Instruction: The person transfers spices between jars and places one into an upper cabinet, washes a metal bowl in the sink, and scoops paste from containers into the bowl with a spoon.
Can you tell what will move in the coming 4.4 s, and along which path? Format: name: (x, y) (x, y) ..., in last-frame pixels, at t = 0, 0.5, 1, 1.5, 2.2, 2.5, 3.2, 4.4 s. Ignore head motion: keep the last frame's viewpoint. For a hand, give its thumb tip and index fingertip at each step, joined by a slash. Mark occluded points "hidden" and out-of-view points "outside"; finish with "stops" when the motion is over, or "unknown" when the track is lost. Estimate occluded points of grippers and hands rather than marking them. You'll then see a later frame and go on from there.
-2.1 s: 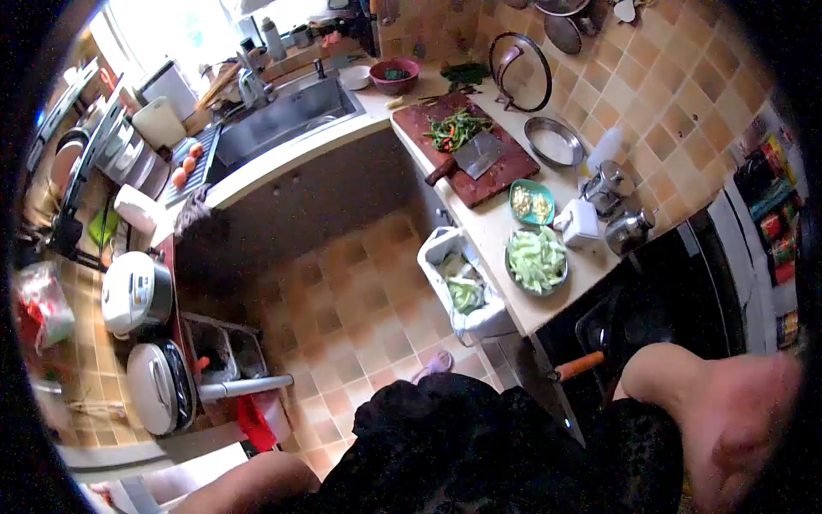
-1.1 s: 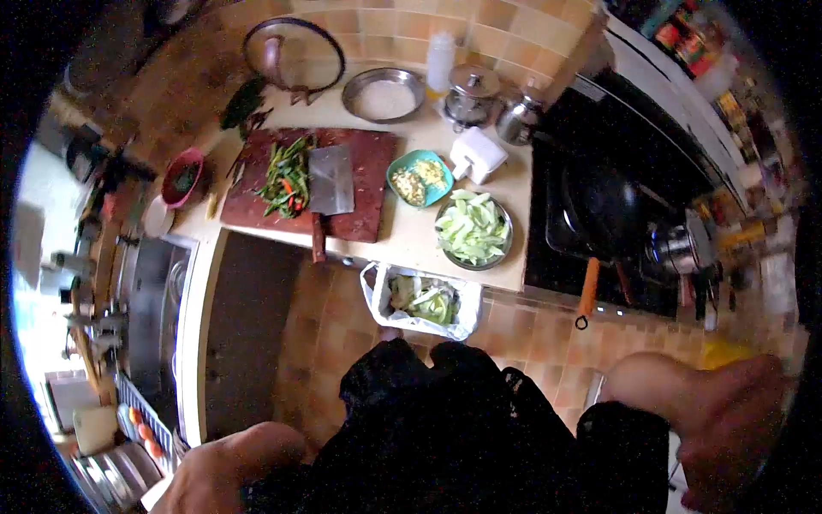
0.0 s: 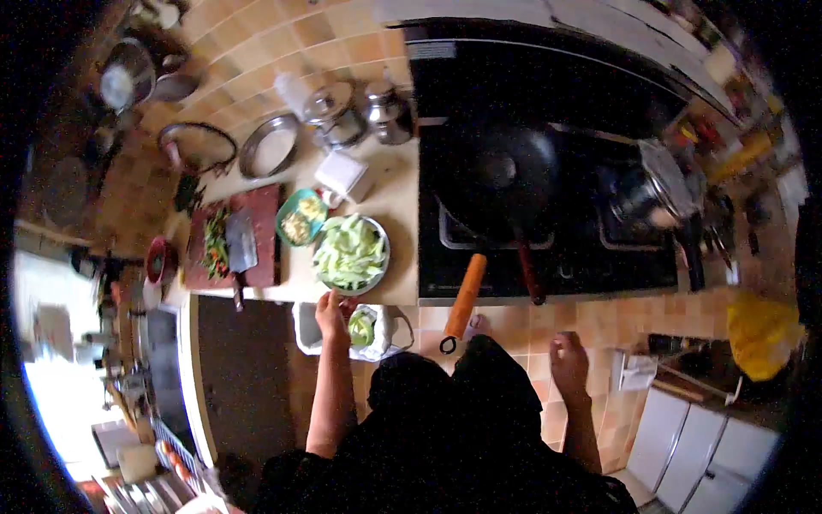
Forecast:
small red lighter: (326, 195) (326, 195) (326, 195) (299, 184) (265, 171) (252, 166) (456, 297) hidden
left hand: (332, 289)/(336, 289) (317, 311)/(320, 310) (297, 251)/(290, 249) (320, 203)/(310, 195) (308, 187)/(305, 190) (271, 165)/(263, 165) (439, 307)/(440, 287) (488, 282)/(483, 289)
right hand: (552, 343)/(555, 337) (563, 288)/(573, 275) (567, 321)/(573, 312) (535, 400)/(537, 394) (515, 403)/(515, 398) (527, 387)/(526, 385) (462, 326)/(463, 299) (607, 284)/(607, 290)

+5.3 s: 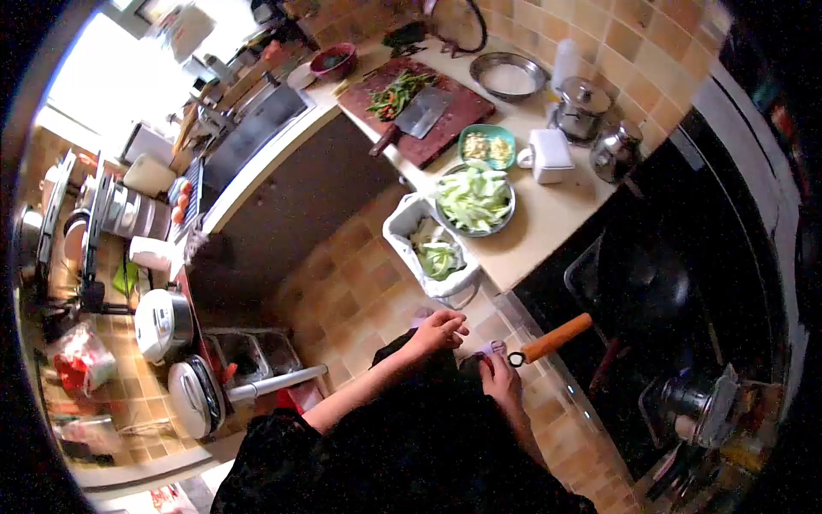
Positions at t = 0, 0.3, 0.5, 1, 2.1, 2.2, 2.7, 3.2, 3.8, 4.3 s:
small red lighter: hidden hidden hidden (332, 262) (330, 106) (330, 106) (324, 108) (327, 102) stops
stainless steel mixing bowl: hidden hidden hidden (234, 187) (234, 187) (234, 187) (234, 187) (234, 187) (248, 177) (220, 149)
left hand: (458, 317)/(462, 316) (407, 324)/(414, 323) (338, 329)/(346, 325) (250, 326)/(253, 322) (226, 257)/(231, 256) (226, 258)/(231, 257) (207, 245)/(212, 244) (205, 244)/(210, 244) (210, 240)/(215, 240) (207, 208)/(208, 209)
right hand: (479, 361)/(484, 353) (487, 296)/(492, 299) (499, 265)/(497, 273) (319, 266)/(332, 265) (318, 108)/(327, 107) (318, 108)/(330, 107) (314, 114)/(323, 106) (248, 161)/(254, 156) (258, 172)/(261, 175) (235, 140)/(224, 140)

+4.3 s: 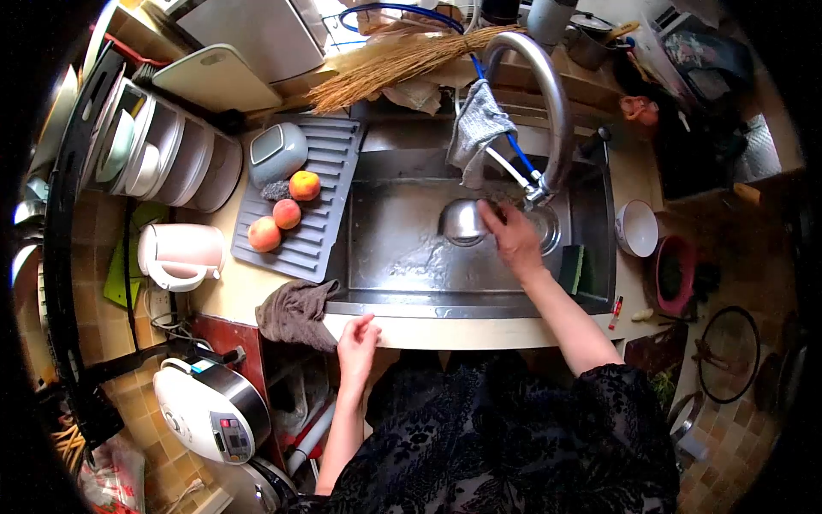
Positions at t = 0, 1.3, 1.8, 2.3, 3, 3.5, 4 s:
stainless steel mixing bowl: (466, 222) (297, 224) (432, 235) (522, 343) (565, 492) (588, 511) (600, 510)
left hand: (378, 326)/(372, 313) (334, 264)/(331, 245) (416, 264)/(418, 254) (494, 365)/(496, 360) (548, 501)/(547, 489) (582, 507)/(575, 500) (595, 507)/(582, 501)
right hand: (501, 227)/(483, 205) (576, 230)/(550, 204) (593, 353)/(598, 345) (597, 509)/(599, 499) (601, 493)/(599, 491) (551, 512)/(550, 507) outside

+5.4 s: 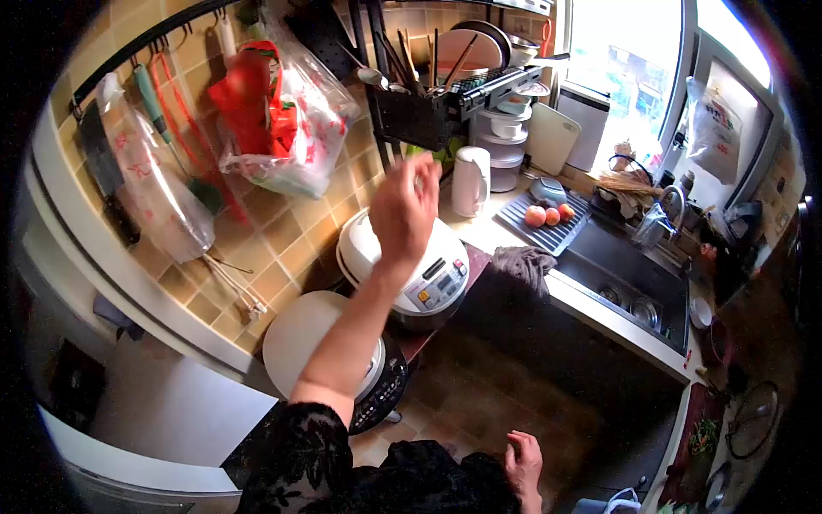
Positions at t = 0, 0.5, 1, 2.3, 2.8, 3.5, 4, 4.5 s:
metal spoon: (369, 75) (447, 72) (626, 410) hidden hidden hidden hidden hidden
left hand: (436, 174)/(427, 170) (431, 52)/(432, 48) (627, 390)/(631, 393) unknown
right hand: (512, 447)/(514, 438) (537, 462)/(539, 456) (581, 487)/(573, 469) unknown

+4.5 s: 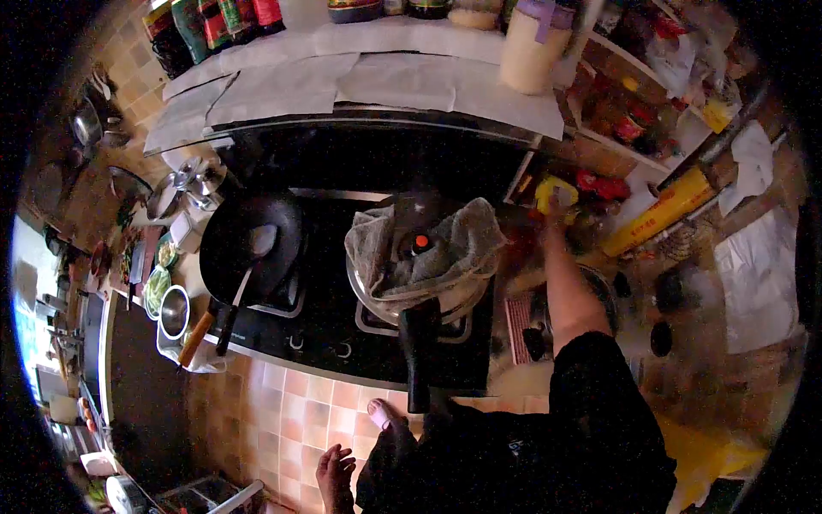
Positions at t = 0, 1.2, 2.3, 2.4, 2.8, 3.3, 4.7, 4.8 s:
metal spoon: hidden hidden outside outside (220, 511) (138, 453) (108, 379) (108, 384)
orange paste tub with yellow lid: (555, 199) (566, 211) outside outside outside (171, 490) (125, 383) (125, 383)
left hand: (335, 451)/(338, 447) (319, 433)/(323, 421) outside/(273, 501) outside/(257, 507) outside/(223, 513) (182, 499)/(189, 477) (114, 373)/(133, 368) (116, 372)/(132, 366)
right hand: (553, 194)/(546, 196) (581, 222)/(558, 235) outside outside outside (141, 466)/(151, 473) (110, 385)/(108, 379) (109, 388)/(108, 383)

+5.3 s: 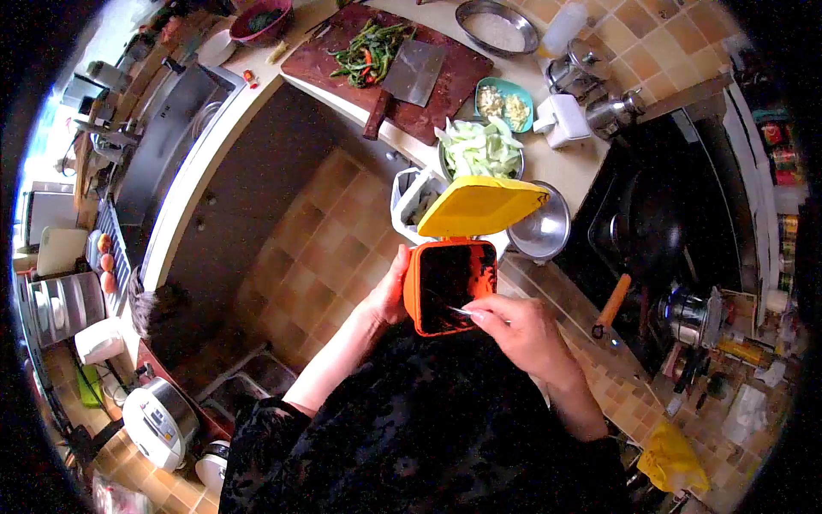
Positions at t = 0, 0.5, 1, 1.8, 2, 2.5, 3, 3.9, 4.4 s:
metal spoon: (459, 311) (520, 269) (548, 262) (549, 263) (574, 239) (547, 229) (553, 221) (510, 252) (514, 266)
orange paste tub with yellow lid: (452, 281) (490, 248) (510, 243) (504, 237) (490, 230) (447, 228) (448, 229) (478, 241) (483, 245)
left hand: (398, 243)/(445, 246) (438, 201)/(500, 213) (463, 195)/(515, 210) (454, 189)/(512, 202) (446, 186)/(504, 198) (402, 192)/(464, 193) (405, 195)/(464, 197) (428, 200)/(483, 204) (435, 204)/(485, 209)
right hand: (476, 314)/(472, 307) (547, 285)/(537, 280) (571, 280)/(561, 275) (575, 275)/(560, 271) (596, 269)/(586, 260) (555, 252)/(556, 242) (558, 249)/(560, 236) (537, 273)/(534, 260) (534, 272)/(525, 269)

